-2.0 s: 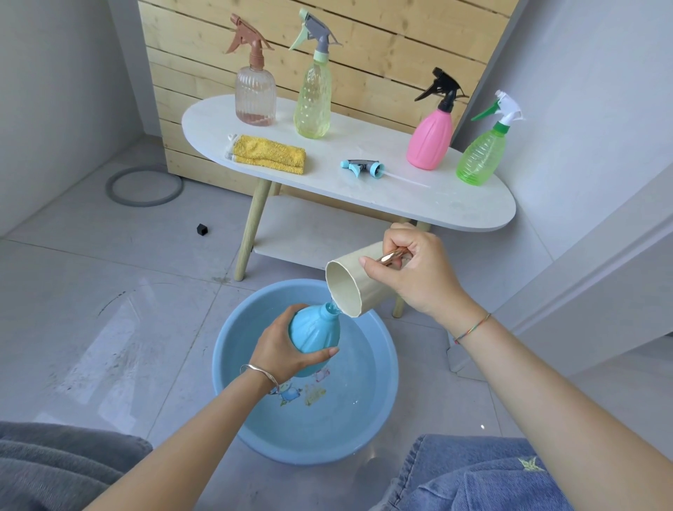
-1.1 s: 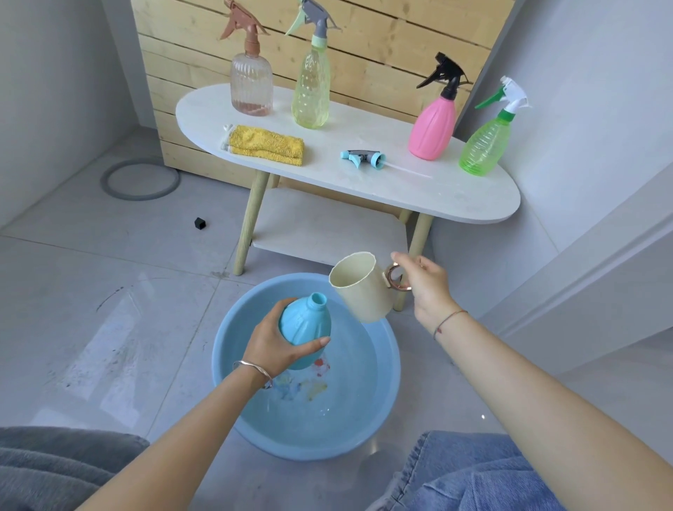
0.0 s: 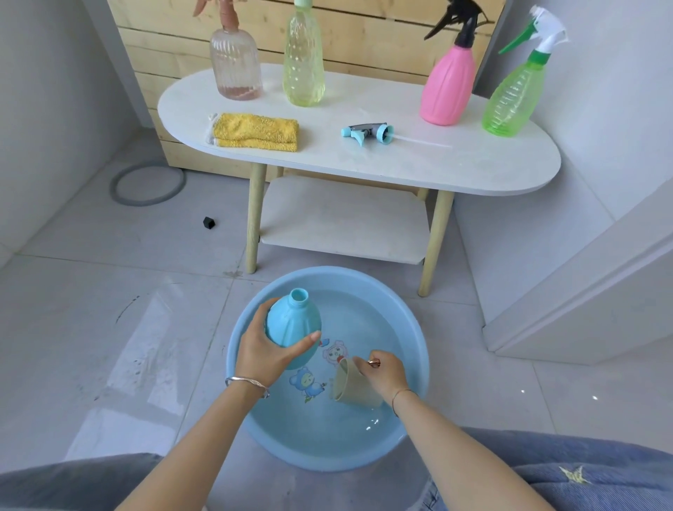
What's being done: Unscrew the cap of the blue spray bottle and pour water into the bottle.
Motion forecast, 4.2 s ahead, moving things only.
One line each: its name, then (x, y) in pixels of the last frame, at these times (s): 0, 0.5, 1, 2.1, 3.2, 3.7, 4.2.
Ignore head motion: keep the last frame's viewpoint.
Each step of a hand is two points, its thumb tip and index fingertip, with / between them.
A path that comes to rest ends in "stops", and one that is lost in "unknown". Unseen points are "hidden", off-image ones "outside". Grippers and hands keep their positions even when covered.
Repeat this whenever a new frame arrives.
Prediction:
blue spray bottle body: (293, 326) (281, 321) (294, 322) (322, 335) stops
cream mug with ring handle: (355, 384) (351, 365) (382, 289) (389, 288) (385, 284) (382, 283) (377, 285)
left hand: (322, 336)/(288, 300) (308, 330)/(277, 296) (323, 336)/(289, 293) (352, 356)/(319, 305) (351, 359)/(319, 311) stops
right hand: (353, 359)/(377, 367) (374, 347)/(393, 356) (421, 257)/(434, 266) (406, 240)/(458, 258) (388, 238)/(439, 256) (380, 242)/(433, 256) (370, 249)/(426, 257)

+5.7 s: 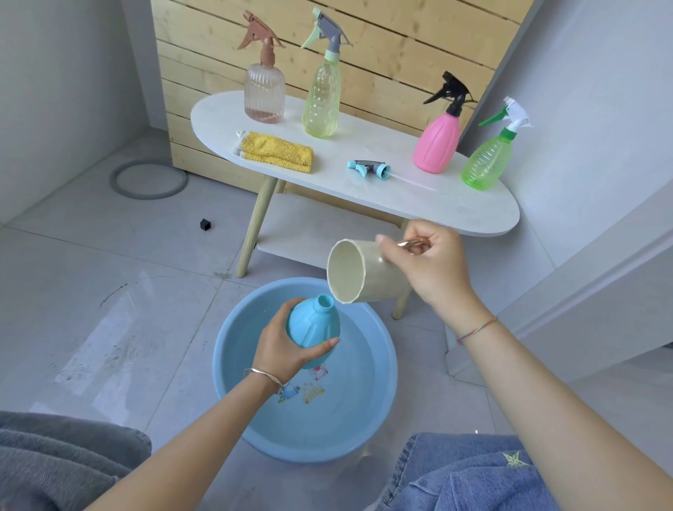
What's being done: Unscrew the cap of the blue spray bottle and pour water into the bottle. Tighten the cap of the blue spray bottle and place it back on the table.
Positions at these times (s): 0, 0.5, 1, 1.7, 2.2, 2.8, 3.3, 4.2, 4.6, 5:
blue spray bottle body: (313, 328) (346, 195) (425, 108) (423, 134) (375, 130) (365, 137) (367, 146) stops
blue and grey spray head: (369, 169) (369, 169) (369, 169) (369, 169) (369, 169) (387, 151) (440, 37) (375, 104) (369, 100) (381, 99)
cream mug with ring handle: (367, 271) (466, 196) (485, 168) (457, 186) (461, 164) stops
left hand: (336, 341)/(310, 303) (374, 204)/(341, 172) (450, 106)/(410, 95) (445, 132)/(409, 120) (395, 131)/(365, 118) (383, 141)/(358, 125) (384, 154)/(361, 134) stops
right hand: (375, 237)/(414, 255) (524, 187)/(536, 204) (528, 166)/(539, 177) (494, 184)/(490, 196) (394, 152)/(395, 146) (390, 153)/(389, 155) (432, 43)/(431, 37) (371, 116)/(372, 104) (364, 117)/(370, 112) (359, 113)/(371, 105)

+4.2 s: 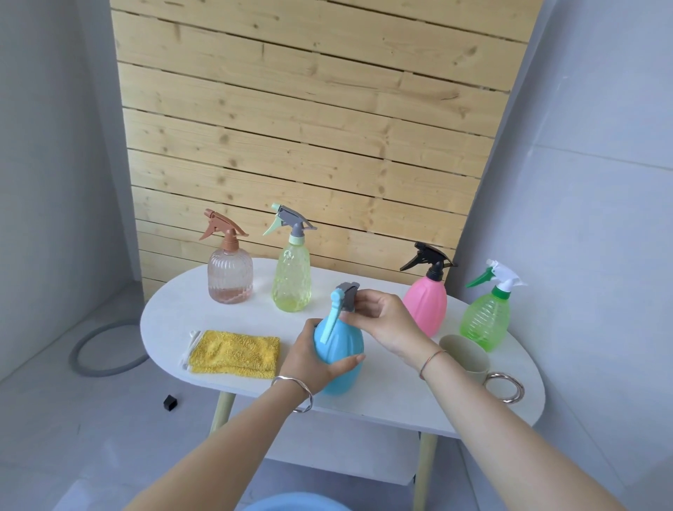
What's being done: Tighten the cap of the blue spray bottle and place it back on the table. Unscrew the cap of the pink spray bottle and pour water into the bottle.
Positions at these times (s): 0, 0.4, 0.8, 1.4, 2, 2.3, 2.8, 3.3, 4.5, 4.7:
blue spray bottle body: (340, 351) (340, 349) (339, 349) (341, 347) (341, 348) (342, 350) (341, 355) (342, 347) (355, 295) (355, 295)
blue and grey spray head: (343, 298) (337, 290) (349, 290) (351, 291) (349, 304) (344, 304) (343, 297) (350, 283) (356, 243) (356, 243)
left hand: (362, 356)/(331, 325) (362, 357)/(330, 327) (362, 357)/(331, 327) (364, 355)/(329, 327) (365, 356)/(328, 326) (364, 358)/(331, 328) (354, 363)/(342, 329) (343, 346)/(329, 313) (328, 291)/(292, 277) (361, 296)/(325, 279)
right hand: (340, 316)/(339, 302) (331, 315)/(339, 304) (325, 314)/(339, 299) (345, 313)/(377, 283) (358, 307)/(353, 298) (338, 319)/(339, 306) (340, 321)/(339, 309) (344, 307)/(350, 307) (375, 256)/(386, 254) (427, 258)/(454, 249)

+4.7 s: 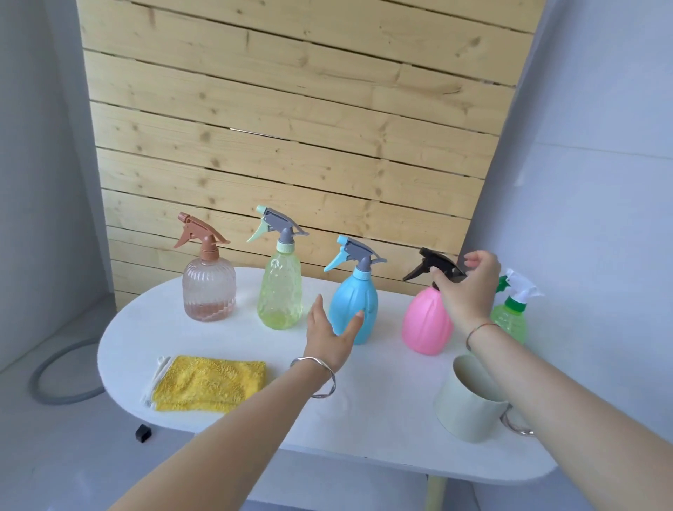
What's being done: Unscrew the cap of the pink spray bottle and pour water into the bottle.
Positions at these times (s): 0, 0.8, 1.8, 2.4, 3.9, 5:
pink spray bottle body: (427, 320) (432, 300) (429, 349) (503, 340) (312, 388) (386, 436)
black spray head: (436, 266) (473, 205) (502, 86) (545, 29) (363, 299) hidden
left hand: (360, 311)/(319, 292) (458, 352)/(399, 280) (315, 256)/(377, 330) (473, 340)/(384, 309) (323, 367)/(313, 335) (398, 417)/(370, 379)
right hand: (435, 266)/(465, 256) (452, 239)/(462, 246) (512, 153)/(482, 142) (603, 60)/(556, 86) (378, 318)/(387, 315) (540, 389)/(526, 409)

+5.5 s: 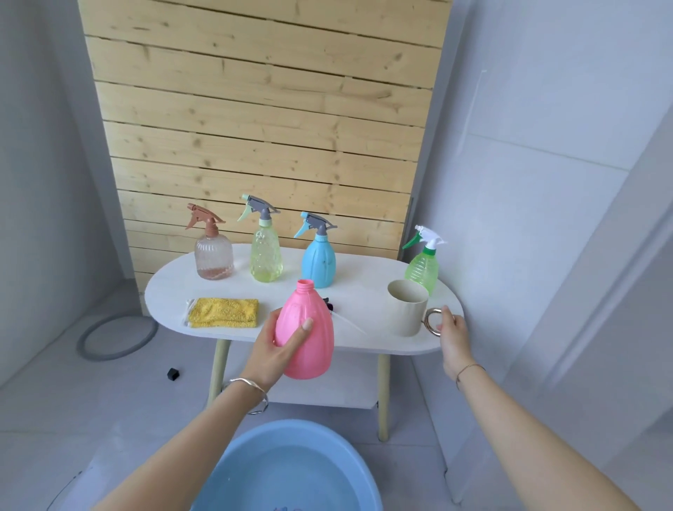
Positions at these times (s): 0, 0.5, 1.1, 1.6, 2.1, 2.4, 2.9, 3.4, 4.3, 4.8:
cream mug with ring handle: (406, 308) (343, 371) outside outside outside outside (308, 503) (320, 456) (327, 458) (330, 455)
pink spray bottle body: (305, 332) (267, 407) (242, 497) (237, 506) (228, 504) (226, 501) (227, 498) (258, 499) (270, 504) (272, 506)
left hand: (314, 318)/(300, 307) (280, 412)/(253, 372) (265, 499)/(243, 460) (254, 508)/(236, 472) (245, 503)/(225, 471) (242, 500)/(224, 470) (249, 494)/(225, 464) (283, 507)/(262, 461) outside/(272, 468) outside/(273, 470)
right hand: (442, 306)/(437, 320) (379, 349)/(395, 369) (338, 501)/outside outside outside outside (333, 476)/(362, 497) (347, 419)/(381, 435) (343, 414)/(374, 432) (343, 410)/(370, 424)

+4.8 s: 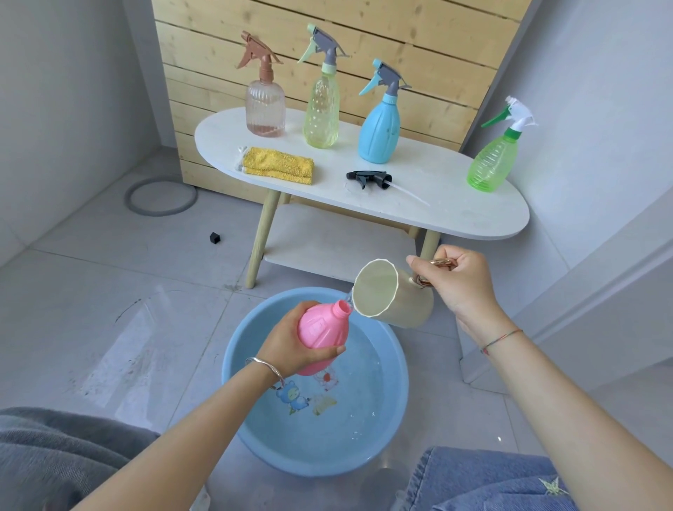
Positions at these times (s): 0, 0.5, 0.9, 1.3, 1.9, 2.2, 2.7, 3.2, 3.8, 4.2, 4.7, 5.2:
cream mug with ring handle: (391, 294) (392, 292) (391, 291) (390, 291) (386, 287) (385, 285) (380, 281) (374, 278) (373, 282) (354, 376) (348, 390) (335, 382)
pink spray bottle body: (323, 333) (326, 335) (327, 336) (327, 337) (329, 336) (328, 337) (328, 336) (326, 336) (311, 329) (294, 330) (292, 329) (283, 323)
left hand: (343, 348)/(324, 307) (346, 350)/(327, 309) (348, 351)/(328, 310) (348, 350)/(329, 311) (351, 351)/(330, 311) (351, 351)/(330, 312) (351, 350)/(330, 311) (350, 348)/(329, 311) (334, 337)/(312, 304) (313, 338)/(292, 311) (314, 334)/(289, 310) (306, 327)/(280, 303)
right hand: (409, 258)/(438, 273) (405, 257)/(444, 274) (402, 256)/(442, 271) (397, 257)/(436, 270) (388, 255)/(427, 265) (386, 256)/(426, 265) (377, 258)/(416, 263) (372, 257)/(409, 264) (400, 252)/(428, 271) (365, 354)/(377, 370) (351, 373)/(368, 379) (352, 372)/(368, 377)

